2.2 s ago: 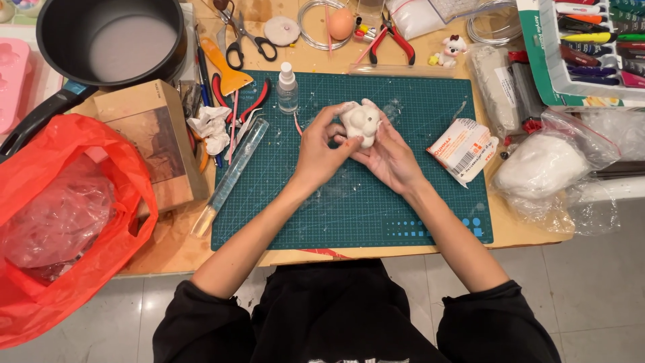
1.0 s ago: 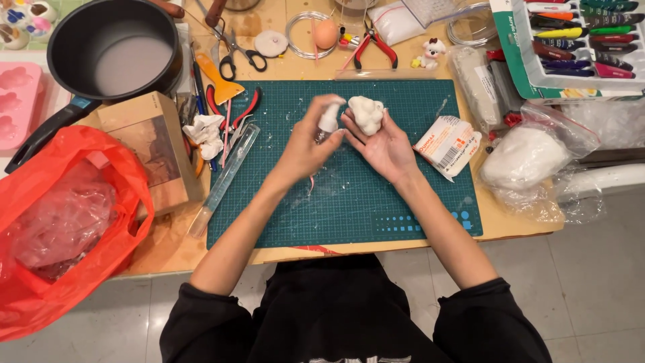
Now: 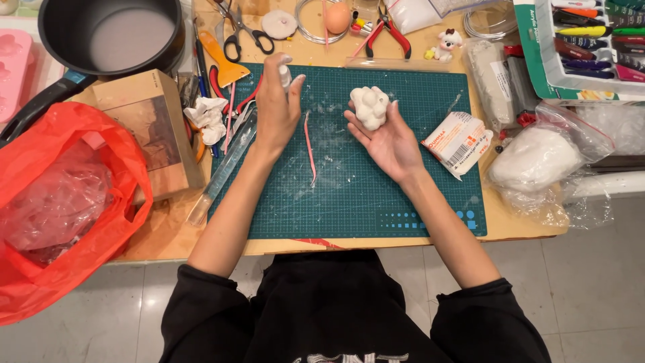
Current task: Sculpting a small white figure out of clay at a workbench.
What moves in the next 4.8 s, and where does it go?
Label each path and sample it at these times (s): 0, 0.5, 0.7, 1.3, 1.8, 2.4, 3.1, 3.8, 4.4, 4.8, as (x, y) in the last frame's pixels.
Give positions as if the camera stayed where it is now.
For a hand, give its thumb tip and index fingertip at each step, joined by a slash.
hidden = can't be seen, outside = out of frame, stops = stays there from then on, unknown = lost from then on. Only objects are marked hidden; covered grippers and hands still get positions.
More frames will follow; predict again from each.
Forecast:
white clay figure: (369, 107) (357, 117) (355, 118) (350, 123) (351, 123) (353, 122) (358, 121) (360, 114) (356, 108) (355, 107)
small clear spray bottle: (285, 85) (277, 96) stops
left hand: (299, 76)/(285, 55) (365, 136)/(348, 74) (355, 130)/(347, 81) (349, 135)/(345, 87) (350, 129)/(342, 89) (351, 125)/(342, 95) (347, 125)/(337, 101) (350, 120)/(349, 102) (345, 113)/(342, 96) (344, 113)/(340, 101)
right hand: (396, 102)/(370, 89) (380, 111)/(362, 89) (377, 113)/(360, 95) (371, 116)/(351, 102) (372, 114)/(352, 102) (375, 113)/(352, 102) (380, 111)/(352, 103) (388, 107)/(362, 101) (365, 127)/(363, 91) (365, 125)/(366, 91)

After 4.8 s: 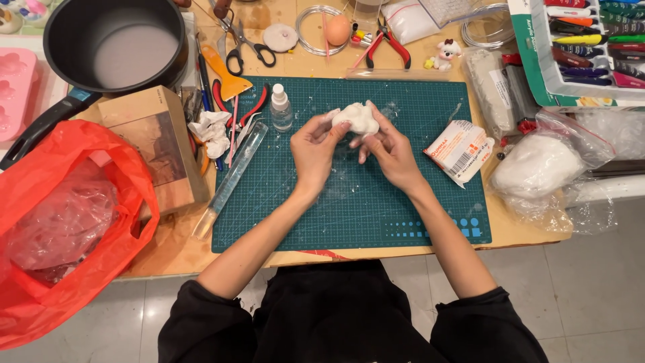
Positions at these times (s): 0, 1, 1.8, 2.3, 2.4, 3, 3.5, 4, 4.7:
white clay figure: (356, 119) (359, 119) (363, 120) (361, 121) (354, 119) (355, 127) (352, 137) (358, 125) (359, 130)
left hand: (345, 125)/(341, 113) (346, 128)/(343, 120) (354, 133)/(352, 110) (352, 136)/(353, 111) (346, 135)/(350, 110) (351, 144)/(351, 109) (343, 147)/(351, 114) (346, 128)/(350, 105) (344, 129)/(349, 116)
right hand: (366, 136)/(367, 103) (372, 130)/(371, 103) (381, 127)/(375, 99) (372, 136)/(375, 101) (370, 138)/(371, 102) (377, 130)/(362, 124) (375, 138)/(358, 141) (380, 122)/(355, 117) (377, 124)/(355, 114)

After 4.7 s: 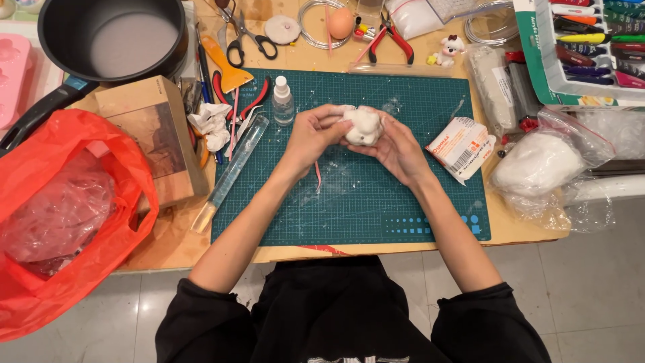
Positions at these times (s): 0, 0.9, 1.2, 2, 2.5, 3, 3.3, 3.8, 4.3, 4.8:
white clay figure: (363, 125) (362, 138) (358, 141) (361, 125) (378, 118) (381, 126) (382, 127) (377, 129) stops
small clear spray bottle: (283, 102) (283, 102) (283, 102) (283, 102) (283, 102) (283, 102) (318, 90) (351, 126) (348, 124) (301, 86)
left hand: (348, 123)/(353, 111) (354, 133)/(357, 123) (359, 127)/(354, 119) (345, 117)/(357, 110) (364, 130)/(369, 108) (322, 94)/(289, 55) (328, 105)/(322, 63) (355, 138)/(367, 108) (354, 135)/(363, 102) (319, 91)/(292, 47)
right hand: (381, 119)/(359, 109) (375, 128)/(359, 123) (375, 127)/(353, 124) (386, 116)/(365, 122) (405, 107)/(371, 101) (418, 101)/(369, 106) (416, 101)/(369, 106) (408, 101)/(367, 109) (405, 102)/(365, 110) (402, 102)/(360, 110)

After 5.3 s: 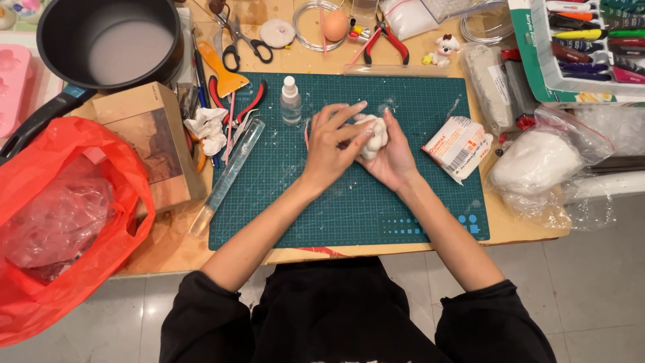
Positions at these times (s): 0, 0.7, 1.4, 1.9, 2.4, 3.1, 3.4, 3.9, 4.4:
white clay figure: (372, 136) (368, 133) (386, 131) (390, 130) (390, 131) (379, 140) stops
left hand: (367, 141)/(374, 127) (363, 134)/(365, 126) (375, 141)/(378, 114) (373, 141)/(381, 121) (371, 141)/(377, 126) (368, 137)/(368, 126) stops
right hand: (389, 111)/(358, 116) (388, 109)/(353, 109) (408, 107)/(373, 110) (411, 104)/(378, 110) (410, 104)/(377, 111) (395, 108)/(353, 122) stops

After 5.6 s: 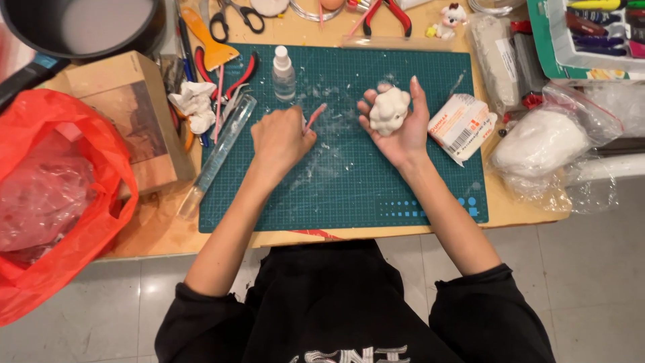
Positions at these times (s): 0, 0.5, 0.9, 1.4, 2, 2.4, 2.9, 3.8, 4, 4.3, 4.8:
white clay figure: (389, 110) (407, 106) (410, 107) (405, 108) (402, 109) (397, 111) (395, 112) (399, 111) (399, 111) (399, 109) (406, 108)
pink sculpting tool: (307, 123) (395, 97) (407, 110) (406, 101) (393, 105) (383, 100) (378, 98) (373, 109) (380, 106) (391, 100) (380, 102)
left hand: (310, 131)/(297, 126) (362, 108)/(362, 102) (371, 121)/(371, 120) (367, 114)/(369, 114) (361, 115)/(364, 116) (356, 109)/(358, 111) (355, 108)/(354, 111) (358, 115)/(361, 118) (361, 111)/(365, 111) (362, 109)/(366, 109) (354, 112)/(357, 111)
right hand: (417, 79)/(384, 89) (439, 80)/(410, 87) (435, 80)/(411, 87) (427, 82)/(405, 89) (422, 82)/(400, 91) (415, 84)/(394, 93) (410, 85)/(389, 94) (416, 81)/(398, 93) (422, 78)/(398, 91) (418, 80)/(398, 90) (421, 79)/(403, 90)

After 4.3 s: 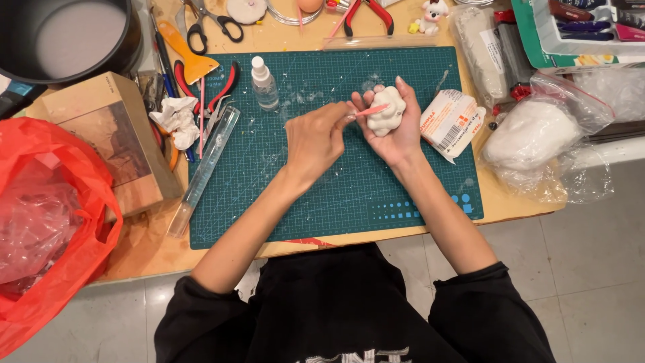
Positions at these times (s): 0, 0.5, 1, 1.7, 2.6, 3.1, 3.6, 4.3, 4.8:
white clay figure: (385, 110) (391, 108) (391, 110) (395, 107) (392, 107) (396, 108) (375, 115) (372, 119) (369, 119)
pink sculpting tool: (354, 115) (348, 115) (353, 118) (338, 116) (296, 133) stops
left hand: (346, 113)/(350, 113) (339, 116)/(341, 115) (342, 114)/(346, 111) (326, 116)/(333, 113) (378, 140)/(385, 108) (379, 142)/(382, 111) (365, 127)/(348, 100) (353, 128)/(349, 109) (354, 134)/(346, 108)
right hand: (402, 80)/(383, 91) (405, 78)/(388, 91) (403, 80)/(389, 92) (410, 79)/(395, 88) (409, 80)/(390, 87) (414, 79)/(395, 87) (388, 83)/(367, 97) (382, 86)/(360, 101) (380, 87)/(356, 101)

